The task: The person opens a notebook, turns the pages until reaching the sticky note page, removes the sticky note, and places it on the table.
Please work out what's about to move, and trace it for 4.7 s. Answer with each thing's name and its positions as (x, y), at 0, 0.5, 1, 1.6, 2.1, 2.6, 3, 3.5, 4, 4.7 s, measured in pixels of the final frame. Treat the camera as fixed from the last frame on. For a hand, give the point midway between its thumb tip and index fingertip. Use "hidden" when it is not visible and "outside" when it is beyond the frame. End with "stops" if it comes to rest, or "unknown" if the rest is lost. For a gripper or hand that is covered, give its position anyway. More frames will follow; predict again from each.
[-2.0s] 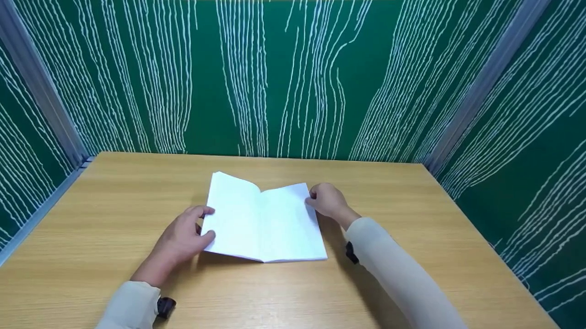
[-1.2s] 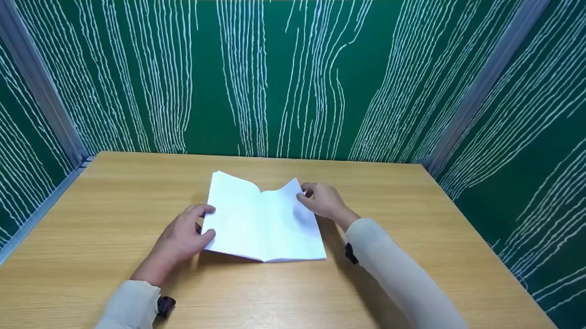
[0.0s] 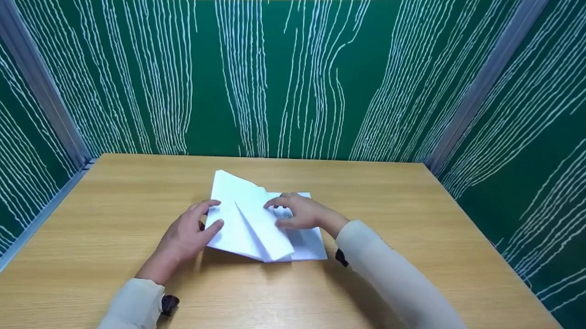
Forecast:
right hand: (281, 215) (280, 219) (300, 204) (313, 199) (316, 200) (315, 201) (313, 196) (314, 191) (306, 192) (289, 204)

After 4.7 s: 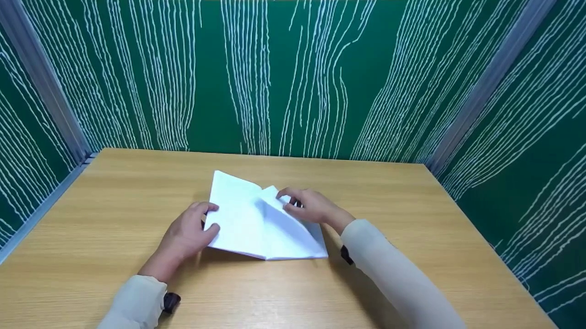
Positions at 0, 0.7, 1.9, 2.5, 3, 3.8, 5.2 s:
yellow sticky note: hidden (291, 225) (291, 225) (291, 225) (286, 226) (286, 225) (295, 205)
left hand: (231, 214) (233, 207) (232, 218) (232, 227) (241, 232) (243, 238) (242, 239)
right hand: (290, 202) (281, 206) (290, 222) (289, 228) (290, 226) (297, 226) (315, 199)

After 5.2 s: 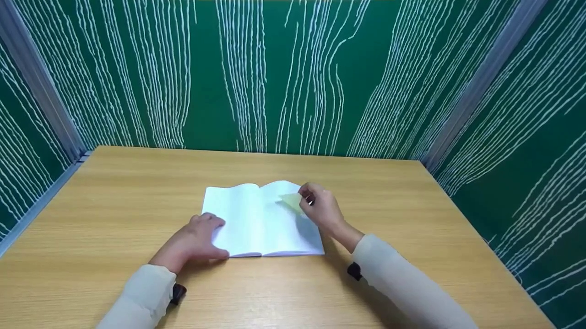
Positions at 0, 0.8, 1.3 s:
yellow sticky note: (292, 201) (328, 192) (329, 205)
right hand: (312, 195) (346, 187) (346, 204)

